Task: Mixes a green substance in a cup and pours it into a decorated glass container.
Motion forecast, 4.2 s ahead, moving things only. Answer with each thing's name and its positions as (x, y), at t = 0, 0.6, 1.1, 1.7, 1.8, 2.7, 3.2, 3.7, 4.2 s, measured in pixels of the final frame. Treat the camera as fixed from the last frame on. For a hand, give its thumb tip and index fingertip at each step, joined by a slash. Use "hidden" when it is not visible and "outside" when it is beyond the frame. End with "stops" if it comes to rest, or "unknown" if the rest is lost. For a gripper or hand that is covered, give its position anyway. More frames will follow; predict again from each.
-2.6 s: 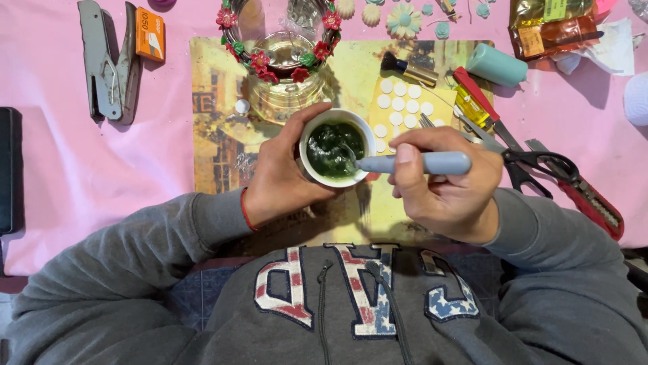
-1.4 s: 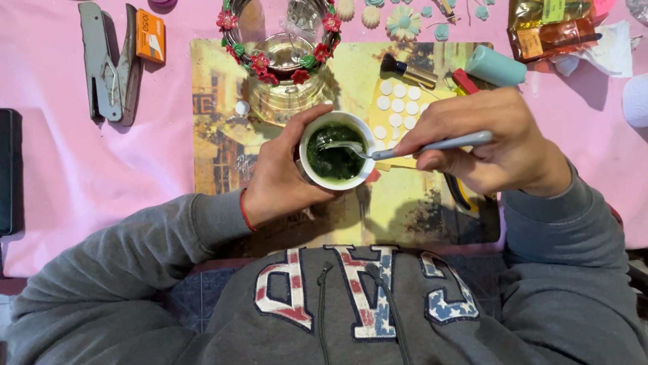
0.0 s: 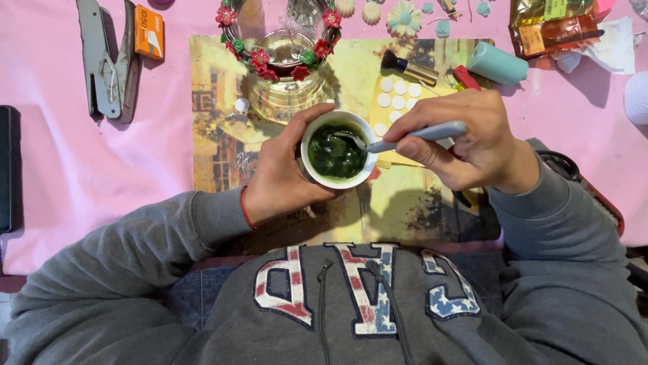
metal spoon with gray handle: (385, 145) (392, 150) (395, 167) (406, 137) (407, 140) (407, 135) (409, 140) (385, 139) (395, 148)
right hand: (397, 148)/(393, 143) (414, 147)/(405, 140) (430, 194)/(410, 178) (423, 155)/(423, 138) (422, 155)/(422, 139) (427, 148)/(420, 133) (427, 146)/(425, 130) (401, 111)/(394, 123) (413, 147)/(405, 144)

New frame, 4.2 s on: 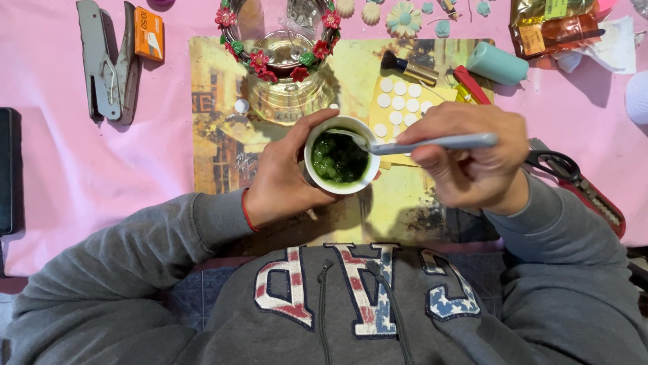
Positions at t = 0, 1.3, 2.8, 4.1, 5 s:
metal spoon with gray handle: (395, 148) (387, 126) (398, 156) (376, 177) (379, 111)
right hand: (412, 148)/(405, 145) (401, 105)/(394, 113) (424, 148)/(411, 146) (385, 183)/(382, 179) (400, 71)/(386, 97)

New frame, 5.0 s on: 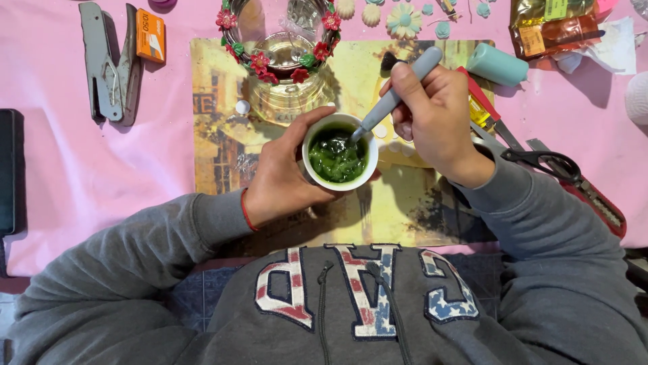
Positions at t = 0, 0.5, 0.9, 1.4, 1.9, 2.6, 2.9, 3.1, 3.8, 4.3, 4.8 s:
metal spoon with gray handle: (379, 112) (392, 95) (407, 155) (371, 167) (370, 168) (378, 167) (392, 167) (417, 164) (427, 173) (444, 152) (434, 149)
left hand: (348, 189)/(333, 110) (348, 188)/(328, 106) (348, 186)/(331, 109) (344, 188)/(329, 109) (342, 189)/(331, 111) (345, 188)/(331, 111) (347, 188)/(334, 111) (346, 196)/(338, 113) (343, 200)/(331, 103) stops
right hand: (400, 71)/(385, 98) (425, 46)/(406, 76) (455, 149)/(436, 148) (372, 177)/(375, 168) (372, 181)/(372, 170) (384, 169)/(383, 164) (407, 174)/(400, 164) (457, 167)/(433, 152) (473, 188)/(449, 163) (519, 139)/(485, 124) (492, 131)/(478, 115)

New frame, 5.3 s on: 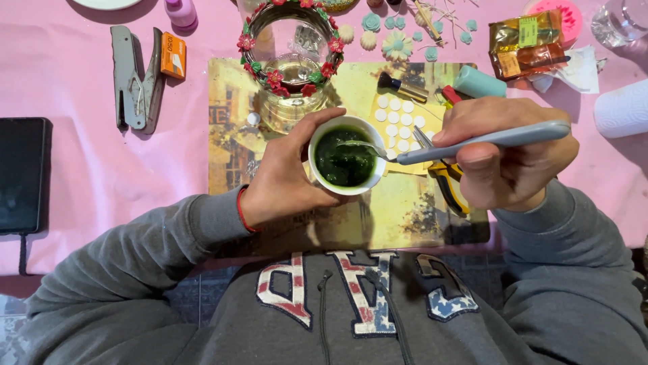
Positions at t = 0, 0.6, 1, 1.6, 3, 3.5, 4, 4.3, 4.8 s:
white cup: (346, 155) (346, 154) (347, 154) (348, 156) (332, 145) (332, 145) (334, 147) stops
metal spoon with gray handle: (425, 154) (428, 152) (430, 152) (429, 150) (433, 88) (398, 111) (425, 96) (454, 84) (442, 78)
left hand: (347, 196)/(344, 112) (348, 195)/(342, 112) (352, 191)/(342, 110) (352, 195)/(344, 113) (339, 186)/(325, 100) (342, 185)/(323, 101) (340, 189)/(325, 105) (340, 191)/(326, 106) (344, 192)/(330, 108)
right hand: (471, 153)/(451, 135) (477, 134)/(459, 127) (464, 144)/(450, 134) (448, 144)/(441, 138) (482, 30)/(474, 54) (447, 71)/(428, 88) (475, 54)/(460, 72) (509, 33)/(497, 52) (501, 30)/(478, 52)

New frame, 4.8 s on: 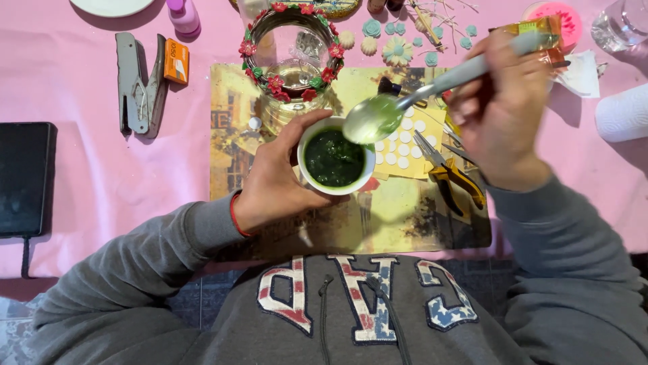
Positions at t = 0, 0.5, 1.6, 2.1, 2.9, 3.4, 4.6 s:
white cup: (336, 156) (336, 154) (308, 144) (230, 128) (269, 130) (328, 145) (436, 64)
metal spoon with gray handle: (440, 84) (432, 101) (406, 140) (403, 139) (311, 169) hidden (314, 170)
left hand: (344, 197)/(329, 114) (344, 194)/(329, 112) (315, 182)/(295, 103) (255, 171)/(206, 89) (288, 176)/(249, 81) (317, 193)/(329, 98) (295, 122)/outside
right hand: (498, 38)/(476, 59) (481, 56)/(467, 75) (418, 172)/(412, 133) (426, 143)/(402, 155) (327, 175)/(321, 159) (372, 92)/(346, 92) (471, 61)/(460, 36)

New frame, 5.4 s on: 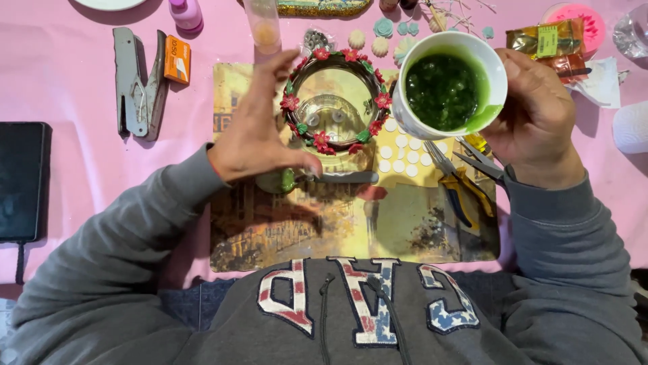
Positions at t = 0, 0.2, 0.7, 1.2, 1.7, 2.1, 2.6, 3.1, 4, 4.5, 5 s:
white cup: (451, 85) (446, 81) (458, 83) (477, 76) (461, 79) (424, 68) (410, 61) (404, 58) (381, 51) stops
left hand: (323, 170)/(295, 51) (344, 146)/(336, 90) (335, 100)/(325, 92) (327, 114)/(322, 120) (316, 118)/(335, 119) (313, 66)/(302, 14) (335, 163)/(297, 55) (333, 150)/(315, 59) (326, 151)/(302, 60) stops
right hand: (509, 65)/(483, 67) (507, 60)/(476, 56) (518, 59)/(489, 63) (529, 61)/(513, 50) (522, 53)/(495, 56) (488, 45)/(479, 63) (471, 38)/(458, 57) (464, 32)/(448, 47) (434, 21)/(438, 42) (435, 18)/(439, 39) (430, 20)/(433, 43)

